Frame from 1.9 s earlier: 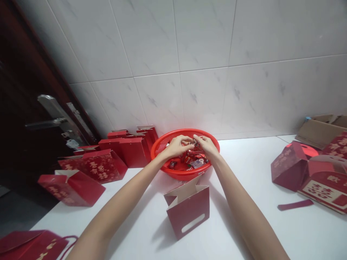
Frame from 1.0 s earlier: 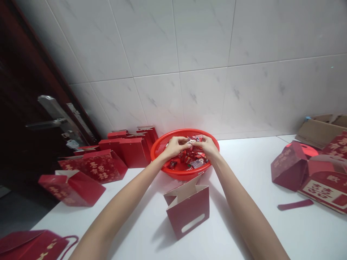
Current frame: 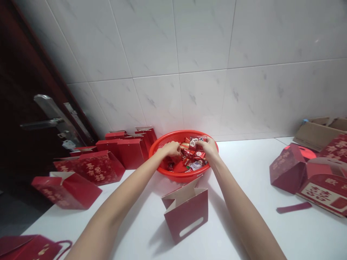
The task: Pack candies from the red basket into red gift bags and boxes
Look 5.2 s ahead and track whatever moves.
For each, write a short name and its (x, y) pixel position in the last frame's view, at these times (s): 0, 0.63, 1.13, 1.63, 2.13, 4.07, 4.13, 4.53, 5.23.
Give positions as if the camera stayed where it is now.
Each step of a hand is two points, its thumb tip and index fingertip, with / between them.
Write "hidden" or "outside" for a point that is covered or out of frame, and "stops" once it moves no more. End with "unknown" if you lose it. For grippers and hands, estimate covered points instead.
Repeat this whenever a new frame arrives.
handful of wrapped candies: (198, 142) (198, 141) (202, 139) (201, 139) (201, 140) (207, 139) (207, 139) (207, 139) (204, 137)
left hand: (179, 157)/(179, 157) (184, 154)/(189, 152) (186, 144)/(186, 147) (183, 142)/(182, 146) (195, 140)/(192, 144) (182, 149)/(188, 147) (182, 149)/(189, 147) (189, 152)/(187, 152) (195, 137)/(194, 133)
right hand: (195, 142)/(197, 139) (195, 142)/(197, 139) (199, 138)/(202, 136) (198, 138)/(201, 136) (196, 138)/(200, 135) (205, 135)/(209, 137) stops

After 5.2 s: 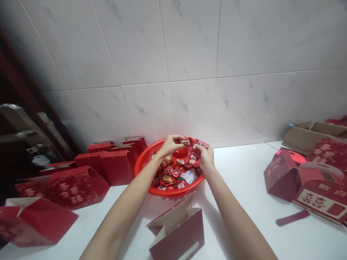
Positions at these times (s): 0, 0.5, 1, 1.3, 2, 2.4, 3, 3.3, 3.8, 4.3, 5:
left hand: (187, 146)/(186, 142) (188, 151)/(189, 144) (186, 146)/(185, 148) (180, 156)/(182, 158) (185, 166)/(188, 161) (180, 156)/(184, 157) (188, 162)/(187, 163) (184, 156)/(185, 155) unknown

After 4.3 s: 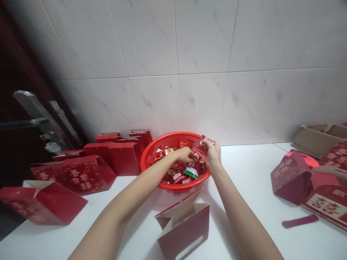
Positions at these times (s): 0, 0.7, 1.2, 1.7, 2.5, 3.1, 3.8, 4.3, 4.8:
left hand: (194, 165)/(195, 164) (189, 168)/(193, 167) (188, 183)/(195, 176) (192, 154)/(187, 151) (192, 145)/(188, 142) (193, 143)/(189, 148) (180, 174)/(182, 169) (194, 138)/(192, 138) (189, 141)/(189, 145)

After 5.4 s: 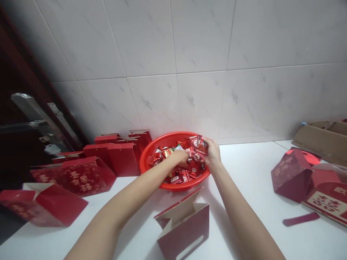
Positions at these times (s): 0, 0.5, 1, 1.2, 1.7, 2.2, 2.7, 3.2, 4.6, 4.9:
red gift bag with window: (184, 228) (184, 228) (184, 228) (184, 228) (184, 228) (185, 223) (188, 223) (189, 228) (188, 225) (186, 221)
handful of wrapped candies: (199, 145) (198, 145) (190, 147) (196, 150) (190, 155) (211, 156) (188, 191) (183, 200) (180, 219) outside
left hand: (186, 169)/(186, 164) (187, 147)/(190, 148) (183, 142)/(182, 141) (183, 147)/(185, 142) (177, 162)/(175, 146) (175, 234)/(175, 242) (171, 242)/(181, 221) (170, 249)/(176, 217) (169, 241)/(182, 216) (169, 230)/(188, 199)
right hand: (201, 138)/(204, 137) (200, 136)/(204, 137) (189, 139)/(192, 137) (192, 141)/(195, 138) (187, 147)/(194, 137) (206, 145)/(211, 131) (180, 193)/(174, 173) (174, 204)/(161, 201) (175, 221)/(180, 221) (179, 206)/(178, 209)

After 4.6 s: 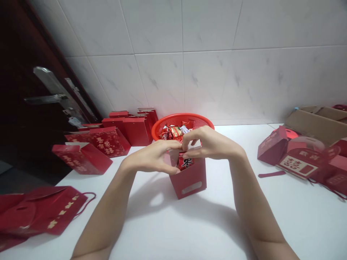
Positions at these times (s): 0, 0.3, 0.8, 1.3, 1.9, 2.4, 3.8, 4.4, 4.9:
red gift bag with window: (189, 173) (187, 171) (187, 167) (194, 168) (195, 171) (196, 170) (199, 180) (201, 176) (197, 180)
handful of wrapped candies: (185, 160) (192, 187) (191, 183) (194, 186) (195, 185) (196, 185) (199, 194) (201, 191) (196, 194)
left hand: (179, 168)/(187, 159) (179, 164)/(191, 151) (181, 151)/(185, 148) (185, 158)/(188, 138) (187, 157)/(190, 152) (189, 156)/(189, 151) (186, 158)/(184, 164) (176, 149)/(181, 150) (182, 157)/(187, 154)
right hand: (183, 156)/(186, 156) (185, 149)/(185, 151) (197, 159)/(193, 136) (203, 157)/(196, 149) (208, 153)/(200, 149) (207, 155)/(202, 149) (208, 157)/(204, 158) (213, 154)/(208, 154) (208, 158)/(204, 158)

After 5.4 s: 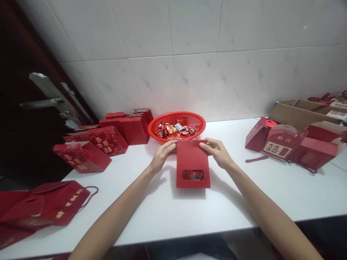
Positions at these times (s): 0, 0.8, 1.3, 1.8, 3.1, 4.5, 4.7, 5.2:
red gift bag with window: (193, 165) (203, 157) (238, 135) stops
handful of wrapped candies: (193, 176) (206, 169) hidden hidden hidden hidden hidden hidden
red gift box with cord handles: (57, 204) (57, 204) (57, 204) (57, 204) (57, 204) (173, 170) (171, 171) (172, 167)
left hand: (176, 144)/(181, 143) (182, 151)/(181, 147) (177, 148)/(176, 145) (171, 144)/(171, 143) (69, 148)/(53, 153) (171, 145)/(174, 148) (170, 148)/(174, 152) (171, 155)/(176, 149)
right hand: (199, 143)/(197, 145) (210, 135)/(208, 139) (243, 129)/(247, 125) (240, 131)/(250, 122) (179, 178)/(170, 173) (184, 169)/(183, 169) (183, 175)/(182, 175) (182, 173)/(181, 151)

